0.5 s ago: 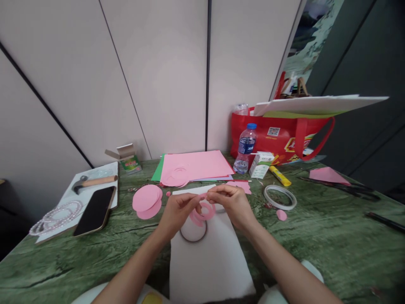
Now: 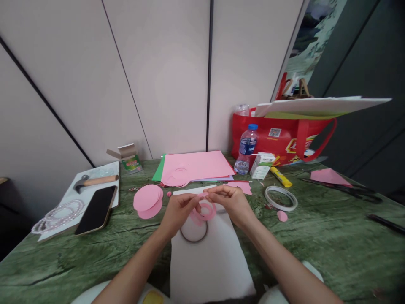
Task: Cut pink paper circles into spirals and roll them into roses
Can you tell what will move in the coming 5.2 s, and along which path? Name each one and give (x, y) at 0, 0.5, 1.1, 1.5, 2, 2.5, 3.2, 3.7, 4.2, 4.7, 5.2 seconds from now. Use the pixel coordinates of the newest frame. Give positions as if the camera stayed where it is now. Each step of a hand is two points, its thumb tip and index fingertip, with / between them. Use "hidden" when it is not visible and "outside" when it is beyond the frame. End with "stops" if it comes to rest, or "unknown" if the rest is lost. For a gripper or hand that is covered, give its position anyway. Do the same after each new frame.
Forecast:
pink paper spiral strip: (203, 209) (203, 211) (205, 211) (204, 211) (204, 212) (204, 211) (204, 211) (209, 212) (213, 215) (214, 221) (208, 237)
left hand: (202, 197)/(203, 210) (203, 199)/(205, 209) (202, 198)/(203, 210) (203, 199)/(204, 209) (202, 200)/(206, 209) (202, 199)/(205, 210) (204, 200)/(205, 211) (202, 198)/(205, 207) (204, 200)/(208, 208) (204, 206)/(211, 202) (206, 208)/(210, 192)
right hand: (209, 196)/(208, 192) (208, 198)/(210, 195) (209, 197)/(209, 194) (207, 199)/(208, 196) (207, 201)/(208, 196) (208, 199)/(207, 195) (207, 200)/(210, 196) (210, 197)/(209, 192) (210, 197)/(212, 194) (217, 192)/(217, 187) (213, 193)/(214, 190)

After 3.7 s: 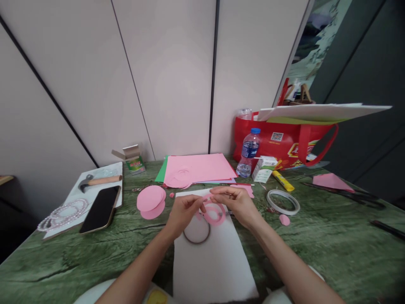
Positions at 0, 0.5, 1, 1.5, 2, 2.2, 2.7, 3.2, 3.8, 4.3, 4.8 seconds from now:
pink paper spiral strip: (213, 213) (217, 216) (218, 222) (213, 237) (207, 237) (205, 235) (206, 236) (207, 237) (208, 237) (210, 236) (212, 237)
left hand: (206, 199)/(208, 207) (209, 200)/(212, 209) (209, 206)/(216, 203) (210, 209)/(214, 193) (207, 202)/(212, 208) (205, 199)/(207, 210) (205, 198)/(207, 210) (204, 198)/(207, 208) (206, 200)/(209, 208) (204, 198)/(208, 202) (205, 199)/(211, 204)
right hand: (214, 198)/(213, 193) (214, 198)/(216, 195) (221, 193)/(221, 188) (217, 194)/(218, 191) (215, 196)/(217, 194) (216, 194)/(215, 191) (218, 193)/(218, 189) (217, 193)/(216, 189) (216, 195)/(218, 192) (217, 194)/(215, 190) (216, 195)/(218, 192)

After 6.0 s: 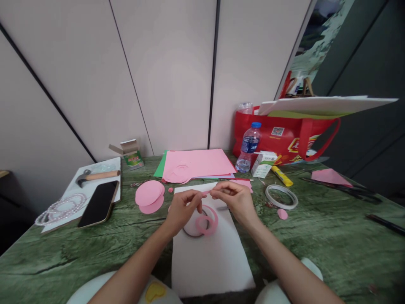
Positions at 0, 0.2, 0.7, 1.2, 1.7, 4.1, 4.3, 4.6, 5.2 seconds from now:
pink paper spiral strip: (207, 219) (206, 219) (206, 219) (206, 218) (208, 217) (210, 208) (210, 207) (211, 210) (213, 210)

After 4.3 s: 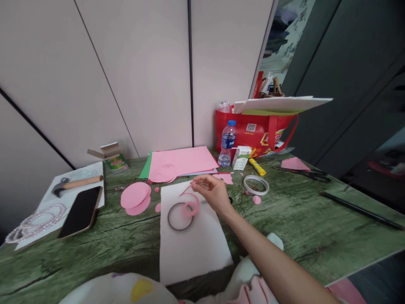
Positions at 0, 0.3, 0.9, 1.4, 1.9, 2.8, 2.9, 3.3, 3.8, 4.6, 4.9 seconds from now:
pink paper spiral strip: (190, 203) (191, 205) (193, 205) (186, 206) (190, 209) (190, 209) (191, 209) (191, 214) (192, 214) (191, 216) (191, 217)

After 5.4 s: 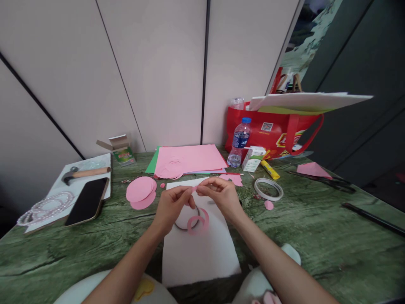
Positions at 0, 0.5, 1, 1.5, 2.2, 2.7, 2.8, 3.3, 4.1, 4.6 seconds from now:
pink paper spiral strip: (199, 218) (202, 215) (203, 212) (202, 213) (203, 206) stops

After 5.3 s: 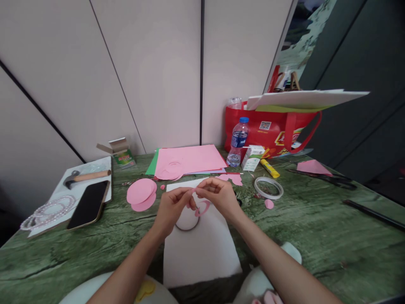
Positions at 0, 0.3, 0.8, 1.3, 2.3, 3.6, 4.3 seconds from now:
pink paper spiral strip: (201, 204) (201, 204) (200, 203) (197, 198) (198, 199) (198, 198) (194, 196)

